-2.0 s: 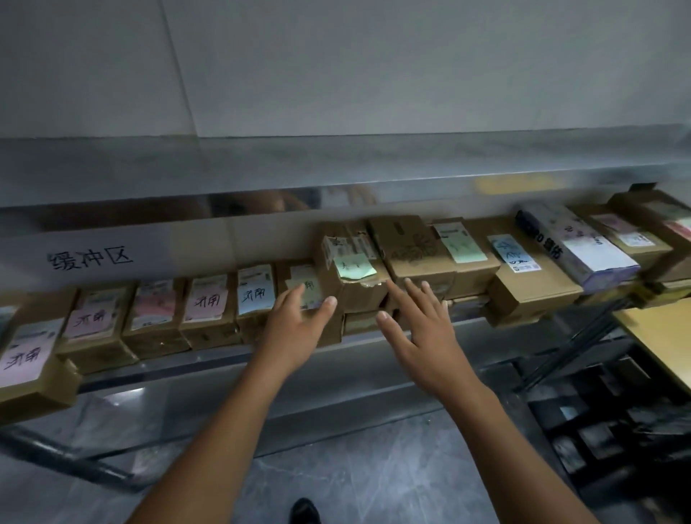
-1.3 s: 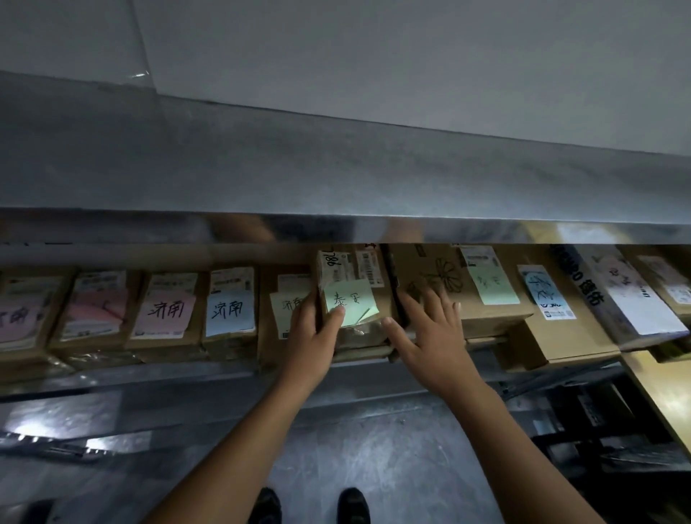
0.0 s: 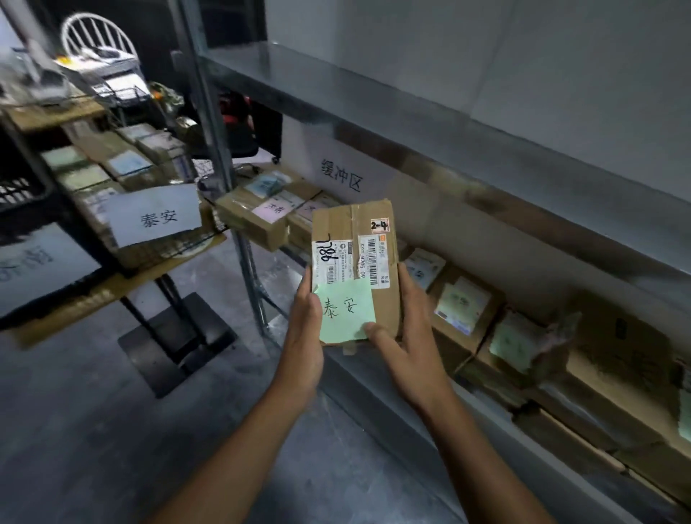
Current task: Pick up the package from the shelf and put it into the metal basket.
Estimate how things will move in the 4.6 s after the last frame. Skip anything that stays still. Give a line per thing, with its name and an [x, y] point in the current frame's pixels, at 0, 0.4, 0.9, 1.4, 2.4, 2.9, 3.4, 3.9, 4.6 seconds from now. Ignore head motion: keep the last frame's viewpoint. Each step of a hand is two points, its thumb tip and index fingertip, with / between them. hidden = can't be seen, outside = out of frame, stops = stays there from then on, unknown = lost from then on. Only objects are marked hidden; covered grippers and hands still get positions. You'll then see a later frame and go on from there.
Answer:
taped box with green note marked 786: [355, 272] [108, 248] [62, 184] [98, 99] [128, 145] [114, 125] [132, 115] [150, 164] [157, 170]
left hand: [321, 285]/[318, 262] [107, 274]/[83, 251] [57, 214]/[44, 195] [72, 105]/[80, 108] [117, 143]/[107, 144] [109, 120]/[87, 124] [125, 116]/[125, 112] [151, 149]/[164, 150] [126, 152]/[149, 176]
right hand: [370, 324]/[397, 262] [137, 293]/[170, 224] [93, 209]/[111, 162] [125, 97]/[126, 75] [131, 129]/[139, 121] [132, 118]/[134, 105] [150, 100]/[164, 100] [160, 152]/[164, 139] [150, 171]/[158, 160]

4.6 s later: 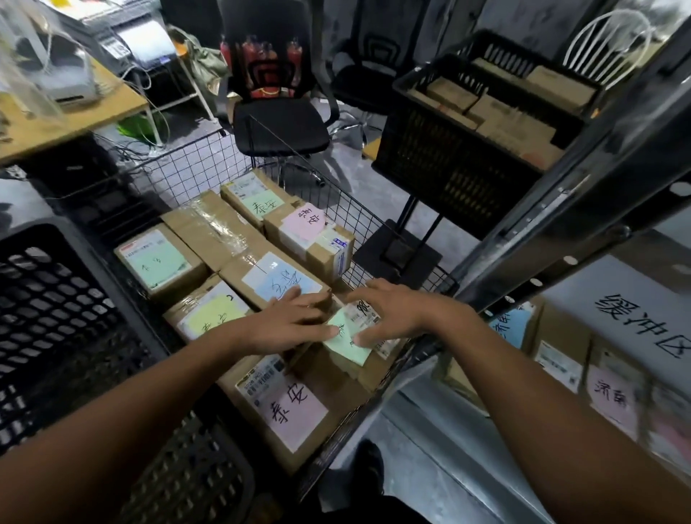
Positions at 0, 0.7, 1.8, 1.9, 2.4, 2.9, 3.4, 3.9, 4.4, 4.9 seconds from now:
left hand: [336, 329]/[336, 327] [358, 336]/[354, 310] [382, 325]/[380, 290] [416, 340]/[407, 292] outside outside outside outside outside outside
right hand: [358, 342]/[344, 295] [381, 338]/[378, 278] [404, 348]/[421, 299] [442, 366]/[457, 313] outside outside outside outside outside outside

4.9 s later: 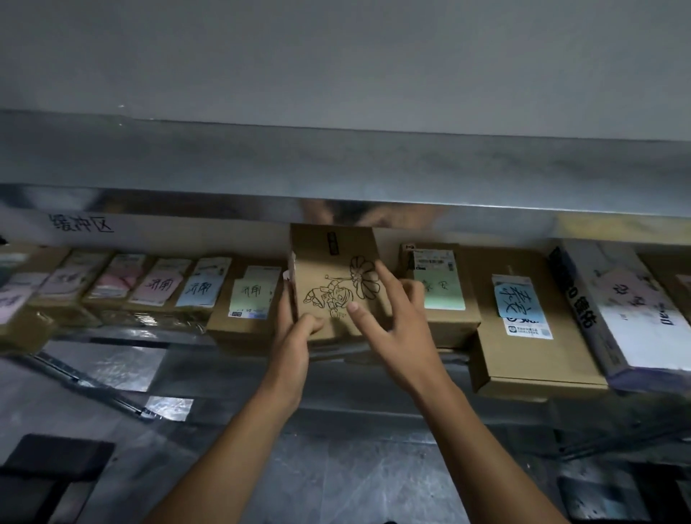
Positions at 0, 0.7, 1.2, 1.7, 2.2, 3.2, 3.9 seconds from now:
cardboard box with cartoon flower drawing: [338, 283] [9, 401] outside outside outside outside outside
left hand: [322, 321]/[307, 279] outside outside outside outside outside outside
right hand: [351, 303]/[378, 259] [17, 443]/[104, 355] outside outside outside outside outside

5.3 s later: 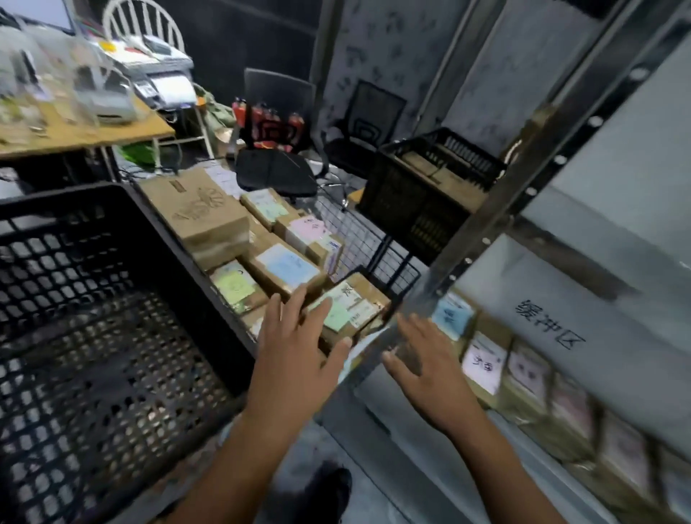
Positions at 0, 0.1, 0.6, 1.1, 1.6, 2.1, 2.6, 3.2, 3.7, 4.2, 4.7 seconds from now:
left hand: [348, 332]/[330, 295] [391, 360]/[371, 315] outside/[605, 453] outside outside outside outside outside outside outside outside
right hand: [384, 350]/[395, 312] [419, 369]/[430, 329] outside/[660, 488] outside outside outside outside outside outside outside outside

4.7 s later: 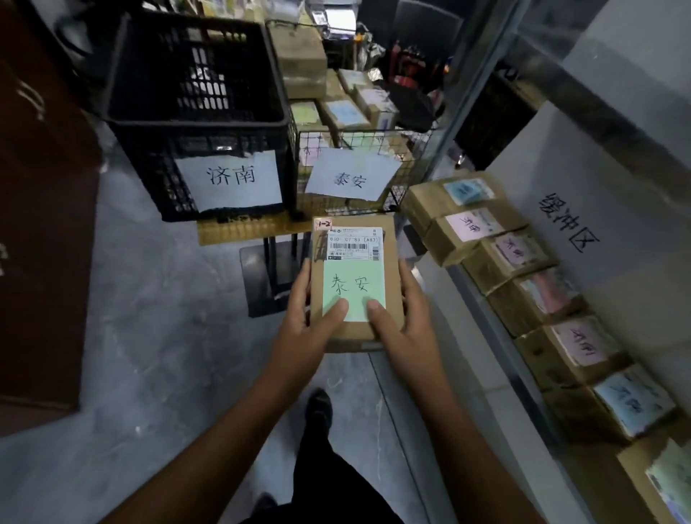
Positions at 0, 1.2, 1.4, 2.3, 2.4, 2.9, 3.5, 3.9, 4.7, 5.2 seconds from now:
small box with green note marked 1-2: [354, 281] [337, 58] [345, 54] [337, 58] [336, 60] [339, 55] stops
left hand: [349, 301]/[312, 259] [326, 48]/[305, 30] [333, 41]/[315, 31] [325, 61]/[310, 39] [325, 62]/[310, 40] [325, 55]/[310, 43] [322, 75]/[315, 66] [344, 113]/[356, 105] outside/[651, 505] outside
right hand: [371, 300]/[399, 257] [344, 46]/[365, 21] [351, 43]/[372, 10] [348, 38]/[353, 36] [346, 40]/[355, 39] [344, 34]/[360, 33] [346, 79]/[363, 71] [375, 124]/[408, 136] outside unknown

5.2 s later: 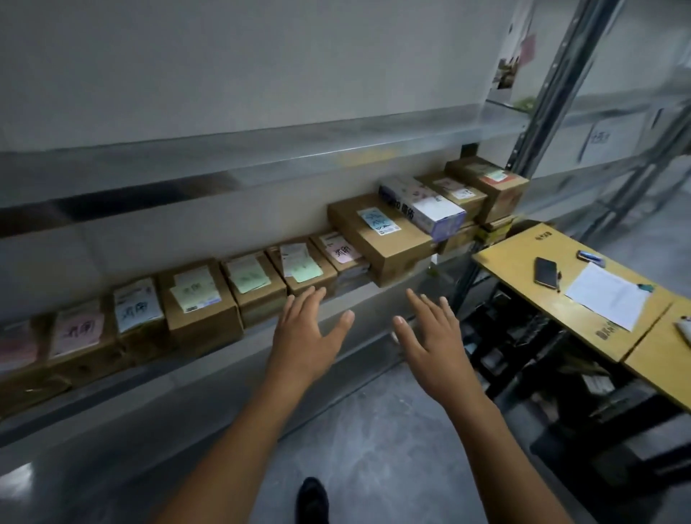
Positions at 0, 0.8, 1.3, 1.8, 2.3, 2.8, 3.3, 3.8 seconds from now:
flat cardboard box with blue note: [380, 233] [380, 233] [378, 231] [379, 228] [367, 235] [319, 295] [195, 451] outside
left hand: [348, 309]/[323, 282] [386, 244]/[360, 236] [394, 231]/[372, 238] [399, 234]/[359, 231] [394, 245]/[353, 244] [355, 320]/[310, 318] [250, 509]/outside outside
right hand: [397, 316]/[409, 286] [407, 240]/[413, 225] [416, 220]/[414, 208] [422, 221]/[413, 209] [416, 222]/[409, 202] [375, 300]/[359, 249] [276, 458]/[244, 359] outside

